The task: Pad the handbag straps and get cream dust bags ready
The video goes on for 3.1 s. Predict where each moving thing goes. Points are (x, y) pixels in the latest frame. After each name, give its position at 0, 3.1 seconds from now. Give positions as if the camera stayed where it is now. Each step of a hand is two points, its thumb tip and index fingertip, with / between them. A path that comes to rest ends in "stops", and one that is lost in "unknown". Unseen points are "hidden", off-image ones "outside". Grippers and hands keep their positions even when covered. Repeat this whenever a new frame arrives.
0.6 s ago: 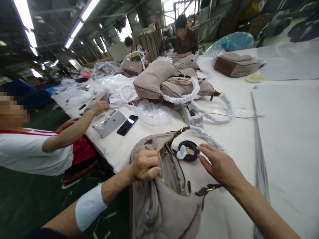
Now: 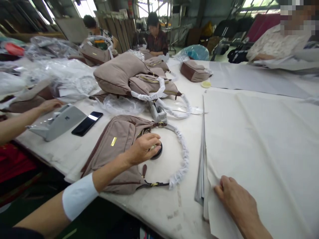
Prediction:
coiled dark shoulder strap: (156, 149) (149, 154)
cream stuffing paper sheet: (264, 163) (181, 145)
left hand: (160, 147)/(161, 146) (198, 181)/(192, 168)
right hand: (221, 184)/(222, 190) (209, 159)/(182, 154)

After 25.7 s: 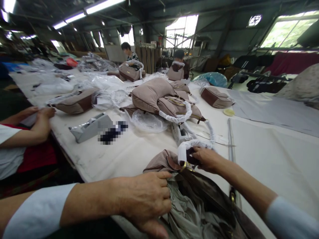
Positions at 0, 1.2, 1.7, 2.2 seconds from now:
taupe handbag with wrapped handle: (199, 199) (189, 217) (173, 186) (165, 169)
left hand: outside/(161, 209) (157, 166)/(165, 159) unknown
right hand: (206, 166)/(198, 160) (163, 183)/(159, 178) unknown

